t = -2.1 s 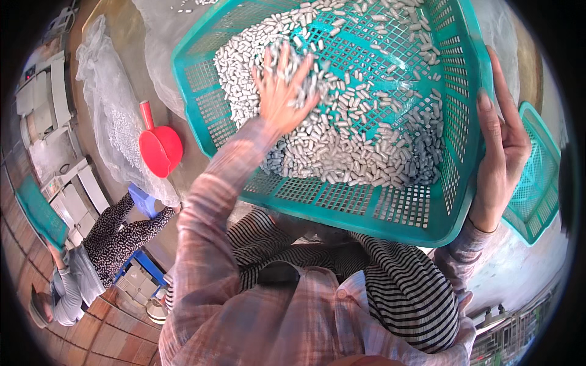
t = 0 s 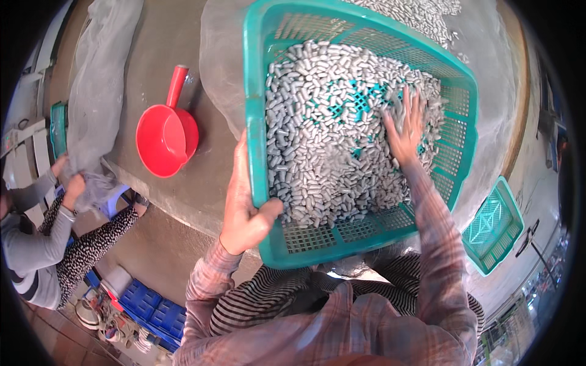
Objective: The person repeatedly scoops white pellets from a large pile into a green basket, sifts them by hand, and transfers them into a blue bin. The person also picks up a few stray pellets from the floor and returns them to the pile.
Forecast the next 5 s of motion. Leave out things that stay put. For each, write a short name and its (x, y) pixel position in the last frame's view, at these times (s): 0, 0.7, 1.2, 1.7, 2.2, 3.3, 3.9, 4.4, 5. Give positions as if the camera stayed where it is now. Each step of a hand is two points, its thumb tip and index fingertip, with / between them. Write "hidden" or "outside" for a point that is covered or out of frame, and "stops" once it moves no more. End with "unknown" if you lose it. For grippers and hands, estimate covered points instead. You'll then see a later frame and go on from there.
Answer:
green plastic sieve basket: (353, 133) (357, 157) (357, 153) (325, 157) (333, 173) (343, 162) (361, 154) (449, 184) (492, 201)
batch of white pellets: (339, 142) (345, 157) (343, 154) (347, 161) (350, 175) (359, 159) (375, 165) (413, 172) (419, 173)
left hand: (273, 207)/(251, 127) (265, 204)/(239, 129) (269, 202)/(244, 125) (225, 216)/(187, 132) (232, 232)/(198, 154) (233, 198)/(209, 130) (225, 164)/(207, 128) (369, 167)/(360, 129) (392, 154)/(412, 132)
right hand: (379, 115)/(401, 88) (286, 143)/(288, 107) (301, 139)/(308, 101) (356, 133)/(377, 103) (362, 170)/(363, 139) (351, 138)/(365, 108) (448, 189)/(456, 170) (511, 235)/(522, 199) (507, 230)/(517, 199)

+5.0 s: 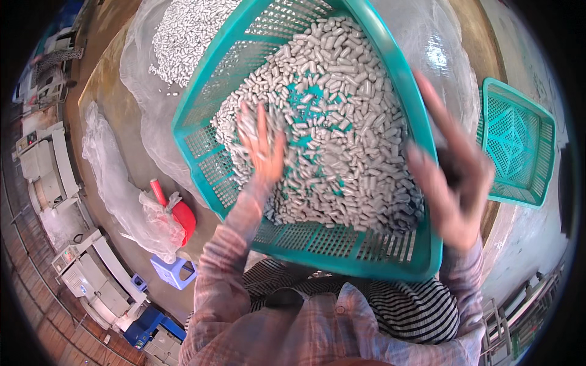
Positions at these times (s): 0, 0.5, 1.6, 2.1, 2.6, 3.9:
green plastic sieve basket: (320, 133) (350, 125) (336, 125) (318, 123) (323, 125) (318, 127)
batch of white pellets: (334, 137) (343, 134) (319, 135) (315, 128) (321, 128) (308, 136)
left hand: (295, 139)/(288, 111) (316, 181)/(320, 150) (284, 163)/(274, 132) (423, 135)/(424, 98) (401, 97)/(392, 56) (379, 194)/(396, 163)
right hand: (410, 146)/(414, 82) (453, 143)/(449, 77) (454, 134)/(457, 91) (453, 111)/(454, 67) (452, 112)/(454, 74) (446, 104)/(452, 73)

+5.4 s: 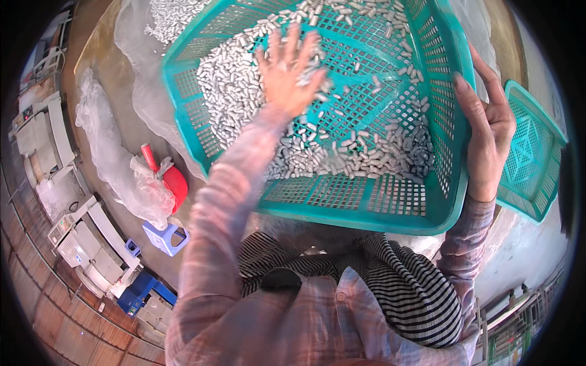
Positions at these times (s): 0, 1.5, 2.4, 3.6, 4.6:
green plastic sieve basket: (322, 96) (201, 149) (221, 139) (198, 152) (197, 161)
batch of white pellets: (298, 110) (261, 127) (254, 135) (253, 132) (271, 133)
left hand: (329, 75)/(319, 38) (177, 208)/(161, 162) (182, 205)/(168, 164) (177, 204)/(152, 161) (178, 210)/(149, 166)
right hand: (460, 80)/(462, 52) (309, 158)/(292, 132) (214, 175)/(196, 157) (201, 141)/(188, 121) (237, 103)/(232, 72)

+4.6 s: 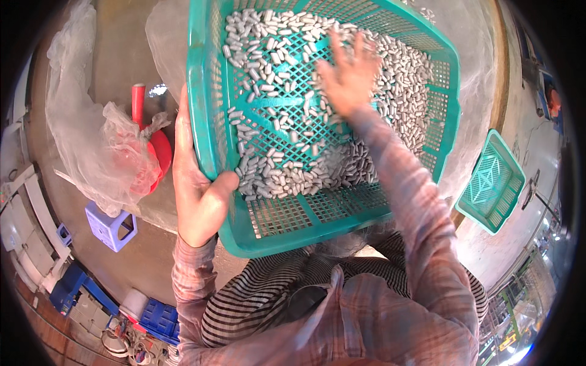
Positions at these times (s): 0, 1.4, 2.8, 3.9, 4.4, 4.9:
green plastic sieve basket: (319, 110) (345, 92) (409, 102) (399, 89) (400, 80) (412, 87)
batch of white pellets: (343, 114) (359, 102) (367, 119) (364, 91) (365, 82) (383, 95)
left hand: (230, 181)/(191, 90) (272, 133)/(265, 97) (362, 176)/(385, 158) (438, 162)/(450, 140) (446, 143)/(457, 109) (441, 66)/(445, 47)
right hand: (315, 69)/(328, 37) (444, 130)/(452, 112) (498, 133)/(504, 114) (507, 121)/(509, 99) (495, 111)/(499, 92) (500, 125)/(504, 104)

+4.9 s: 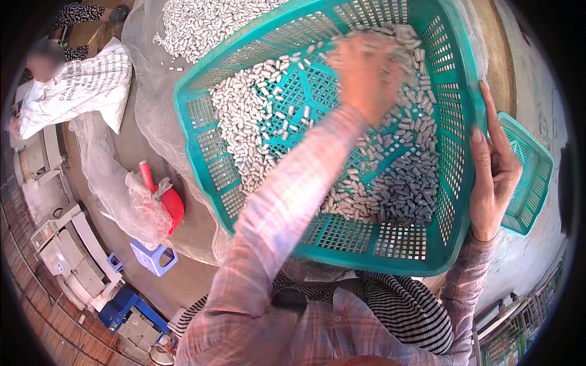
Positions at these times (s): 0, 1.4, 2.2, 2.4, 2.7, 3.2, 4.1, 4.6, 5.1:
green plastic sieve basket: (334, 126) (340, 128) (323, 130) (320, 131) (316, 140) (316, 152) (345, 148) (353, 152) (345, 150)
batch of white pellets: (330, 133) (323, 147) (308, 135) (299, 145) (302, 154) (336, 151) (342, 140) (351, 145) (345, 146)
left hand: (397, 69)/(392, 44) (366, 191)/(382, 166) (345, 110)/(332, 75) (391, 187)/(393, 160) (218, 163)/(188, 142) (226, 178)/(192, 156) (343, 126)/(329, 87) (324, 94)/(301, 72) (335, 180)/(338, 157)
right hand: (476, 133)/(482, 96) (466, 118)/(471, 89) (467, 107)/(465, 81) (457, 101)/(456, 77) (446, 99)/(444, 80) (455, 107)/(452, 80) (453, 88)/(449, 61) (465, 145)/(470, 111) (468, 140)/(469, 109)

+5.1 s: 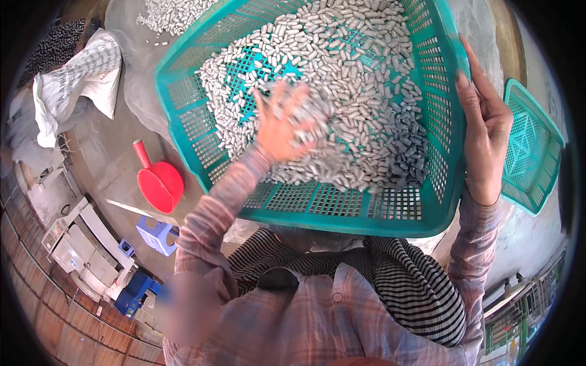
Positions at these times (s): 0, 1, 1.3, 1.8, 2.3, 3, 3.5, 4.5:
green plastic sieve basket: (319, 99) (322, 96) (318, 95) (316, 103) (303, 89) (273, 126) (316, 132) (311, 89)
batch of white pellets: (330, 101) (322, 101) (323, 95) (317, 109) (303, 91) (293, 121) (321, 107) (319, 106)
left hand: (323, 137)/(323, 113) (344, 169)/(361, 142) (317, 36)/(291, 15) (297, 105)/(285, 74) (296, 176)/(310, 154) (196, 162)/(171, 139) (345, 101)/(324, 60) (286, 141)/(289, 109)
right hand: (460, 80)/(458, 48) (457, 77)/(460, 47) (456, 76)/(460, 40) (456, 77)/(463, 43) (432, 66)/(438, 38) (412, 106)/(423, 59) (421, 105)/(418, 49) (435, 105)/(439, 65)

